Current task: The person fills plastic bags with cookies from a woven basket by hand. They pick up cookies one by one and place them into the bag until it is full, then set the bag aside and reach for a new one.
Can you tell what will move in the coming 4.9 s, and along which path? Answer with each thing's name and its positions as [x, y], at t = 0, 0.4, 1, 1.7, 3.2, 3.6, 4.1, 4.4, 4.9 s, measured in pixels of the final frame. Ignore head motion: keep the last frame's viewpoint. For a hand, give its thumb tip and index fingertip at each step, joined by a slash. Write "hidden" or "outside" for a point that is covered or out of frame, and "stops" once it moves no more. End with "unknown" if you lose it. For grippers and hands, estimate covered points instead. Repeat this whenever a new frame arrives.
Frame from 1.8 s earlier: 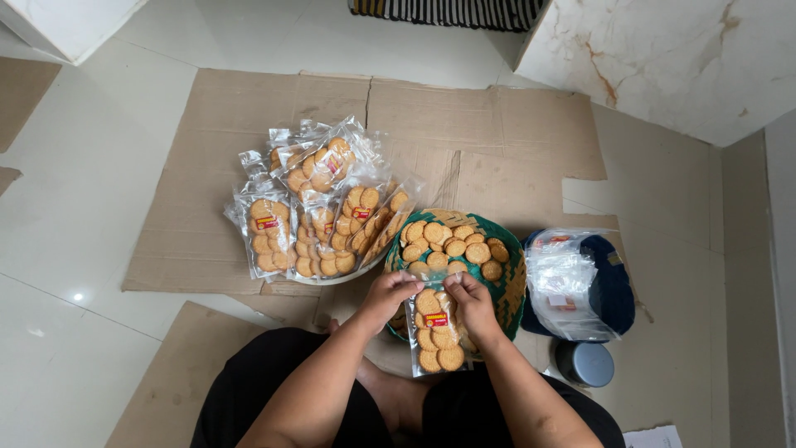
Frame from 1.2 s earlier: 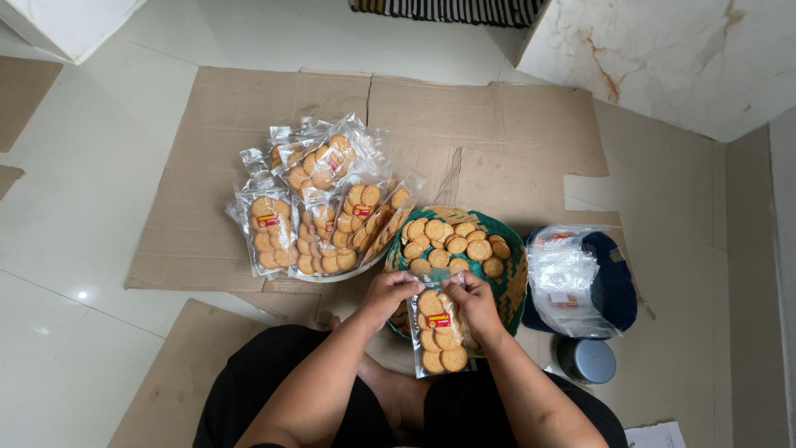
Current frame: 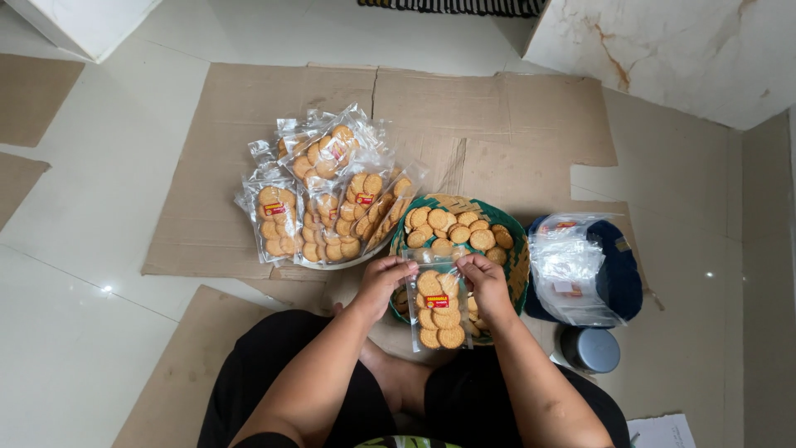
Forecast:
clear bag full of cookies: [438, 304] [449, 275] [356, 178] [379, 197] stops
clear plastic bag with red label: hidden hidden hidden [578, 254] [575, 249] [582, 247] [389, 290] [387, 296] [407, 290]
left hand: [417, 265]/[415, 267] [438, 306]/[438, 291] [352, 210]/[341, 195] [357, 248]/[348, 203] [357, 316]/[365, 307] [355, 318]/[365, 307] [345, 235]/[392, 224] [348, 240]/[404, 226] [431, 286]/[415, 234]
right hand: [460, 262]/[456, 269] [487, 247]/[481, 254] [461, 257]/[455, 260] [537, 246]/[542, 240] [601, 264]/[612, 261] [620, 268]/[617, 269] [424, 291]/[420, 298] [418, 306]/[415, 313] [415, 316]/[435, 265]

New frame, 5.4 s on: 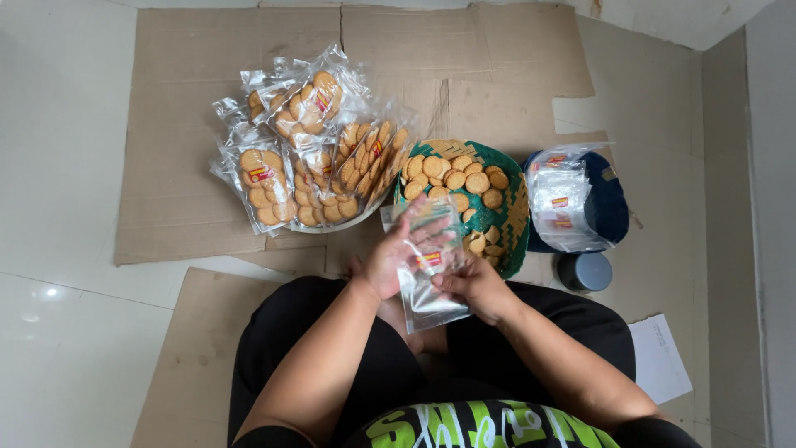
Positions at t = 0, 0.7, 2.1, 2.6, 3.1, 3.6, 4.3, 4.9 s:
clear plastic bag with red label: [429, 265] [417, 273] [400, 247] [398, 243] [400, 242] [397, 237] [399, 241] [398, 247]
left hand: [407, 215]/[428, 197] [366, 209]/[433, 203] [391, 220]/[409, 207] [382, 213]/[403, 203] [381, 210]/[401, 204] [379, 207]/[399, 201] [383, 208]/[403, 203] [382, 214]/[402, 210]
right hand: [430, 278]/[434, 263] [432, 304]/[433, 307] [457, 220]/[455, 214] [456, 254]/[446, 245] [450, 251]/[449, 247] [464, 257]/[460, 251] [646, 404]/[645, 420] [465, 209]/[472, 204]

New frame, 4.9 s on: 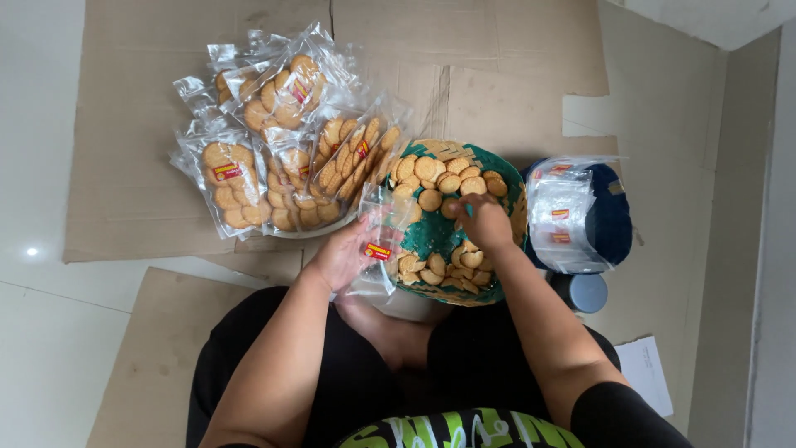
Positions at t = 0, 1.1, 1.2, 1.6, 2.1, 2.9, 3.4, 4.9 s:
clear plastic bag with red label: [378, 245] [400, 278] [398, 282] [403, 288] [408, 275] [436, 276] [435, 273] [411, 303]
round golden cookie: [451, 208] [433, 227] [425, 251] [427, 253] [420, 248] [443, 216] [440, 226] [414, 312]
round golden cookie: [488, 200] [488, 200] [488, 200] hidden hidden hidden hidden [455, 228]
left hand: [365, 209]/[388, 204] [402, 239]/[427, 244] [403, 243]/[426, 254] [401, 252]/[420, 239] [390, 240]/[414, 232] [334, 213]/[421, 180] [372, 214]/[446, 215] [394, 239]/[452, 250]
right hand: [455, 206]/[462, 201] [441, 232]/[447, 219] [434, 238]/[431, 231] [468, 214]/[479, 193] [465, 224]/[472, 194] [457, 214]/[459, 202] [459, 210]/[460, 209] [455, 235]/[457, 213]

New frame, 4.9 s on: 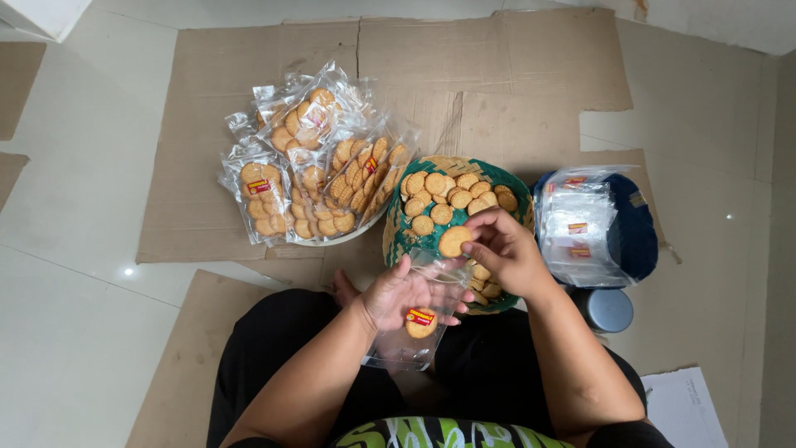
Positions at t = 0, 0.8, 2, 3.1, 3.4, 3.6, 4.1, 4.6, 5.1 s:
clear plastic bag with red label: [418, 314] [420, 222] [411, 228] [398, 214] [408, 221] [416, 227] [421, 229] [433, 226] [435, 229]
round golden cookie: [420, 322] [413, 229] [404, 232] [388, 212] [402, 221] [403, 228] [409, 226] [420, 222] [428, 224]
round golden cookie: [455, 241] [461, 227] [435, 237] [419, 232] [433, 238] [436, 241] [434, 239] [441, 237] [446, 239]
left hand: [400, 252]/[463, 264] [362, 239]/[396, 224] [411, 246]/[412, 246] [394, 228]/[395, 225] [410, 235]/[407, 236] [415, 238]/[411, 237] [412, 240]/[414, 243] [415, 239]/[419, 246] [395, 239]/[403, 242]
right hand: [463, 248]/[465, 227] [466, 233]/[478, 219] [453, 248]/[457, 226] [440, 268]/[436, 249] [440, 266]/[446, 249] [442, 262]/[451, 250] [445, 253]/[444, 237] [456, 257]/[457, 235] [472, 257]/[468, 240]

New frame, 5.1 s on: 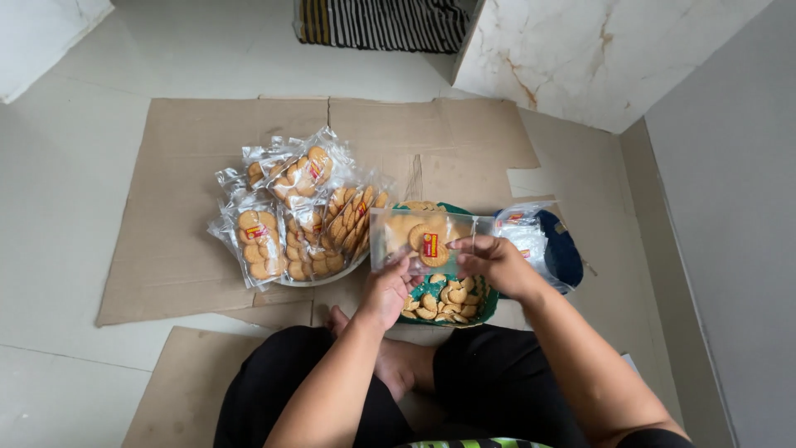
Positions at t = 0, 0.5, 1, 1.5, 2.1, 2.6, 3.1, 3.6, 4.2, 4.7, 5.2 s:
clear plastic bag with red label: [429, 241] [443, 306] [445, 295] [442, 273] [421, 240] [374, 264] [386, 273] [381, 260] [382, 265] [388, 262] [393, 265]
round golden cookie: [423, 238] [434, 313] [436, 306] [431, 302] [388, 247] [342, 276] [356, 281] [350, 270] [353, 270] [360, 267] [362, 264]
round golden cookie: [434, 253] [451, 309] [452, 304] [445, 305] [392, 262] [348, 291] [359, 295] [354, 282] [354, 284] [361, 280] [363, 278]
left hand: [399, 252]/[404, 255] [444, 302]/[448, 289] [450, 296]/[447, 284] [439, 300]/[441, 287] [381, 255]/[381, 257] [329, 276]/[345, 277] [349, 278]/[351, 280] [340, 265]/[345, 268] [343, 265]/[344, 268] [347, 264]/[352, 269] [347, 263]/[354, 266]
right hand: [460, 260]/[453, 248] [456, 290]/[460, 286] [449, 277]/[448, 274] [454, 255]/[459, 252] [469, 225]/[465, 224] [417, 270]/[419, 269] [410, 270]/[411, 264] [452, 235]/[449, 233] [447, 242]/[444, 235] [432, 258]/[432, 240] [428, 267]/[420, 258]

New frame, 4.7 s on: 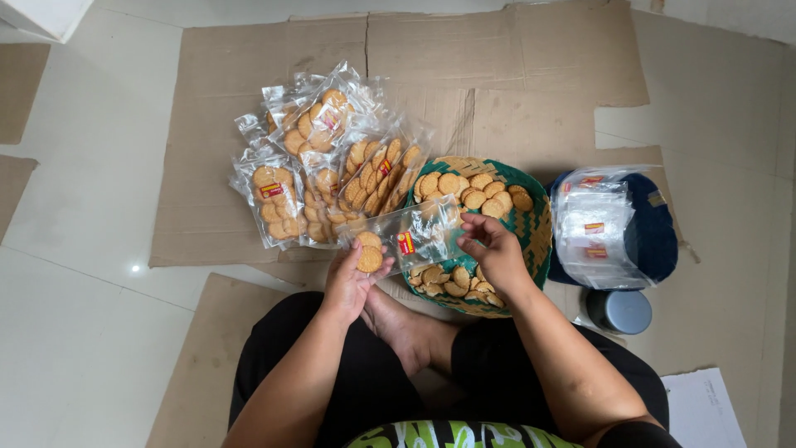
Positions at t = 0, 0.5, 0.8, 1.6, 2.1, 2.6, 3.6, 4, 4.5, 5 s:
clear plastic bag with red label: [403, 240] [405, 247] [380, 230] [396, 240] [389, 233] [387, 230] [408, 248] [419, 251] [422, 259] [426, 261]
round golden cookie: [368, 244] [368, 243] [347, 240] [359, 244] [355, 236] [354, 235] [374, 244] [383, 252] [385, 255] [386, 258]
round golden cookie: [368, 259] [367, 259] [349, 256] [360, 260] [355, 253] [353, 251] [371, 260] [383, 268] [386, 272] [389, 274]
round golden cookie: hidden hidden hidden hidden hidden [481, 230] [461, 237] [441, 251] [417, 263] [415, 263]
left hand: [354, 239]/[364, 242] [354, 238]/[366, 239] [328, 233]/[348, 237] [346, 239]/[353, 241] [342, 231]/[348, 234] [340, 230]/[352, 233] [363, 236]/[371, 238] [382, 243]/[385, 243] [397, 260]/[394, 241] [397, 257]/[398, 244]
right hand: [456, 242]/[462, 218] [442, 259]/[436, 245] [455, 237]/[456, 230] [438, 267]/[443, 245] [462, 247]/[465, 243] [488, 231]/[491, 223] [464, 238]/[475, 232] [445, 267]/[453, 240] [438, 287]/[436, 263] [433, 271]/[433, 256]

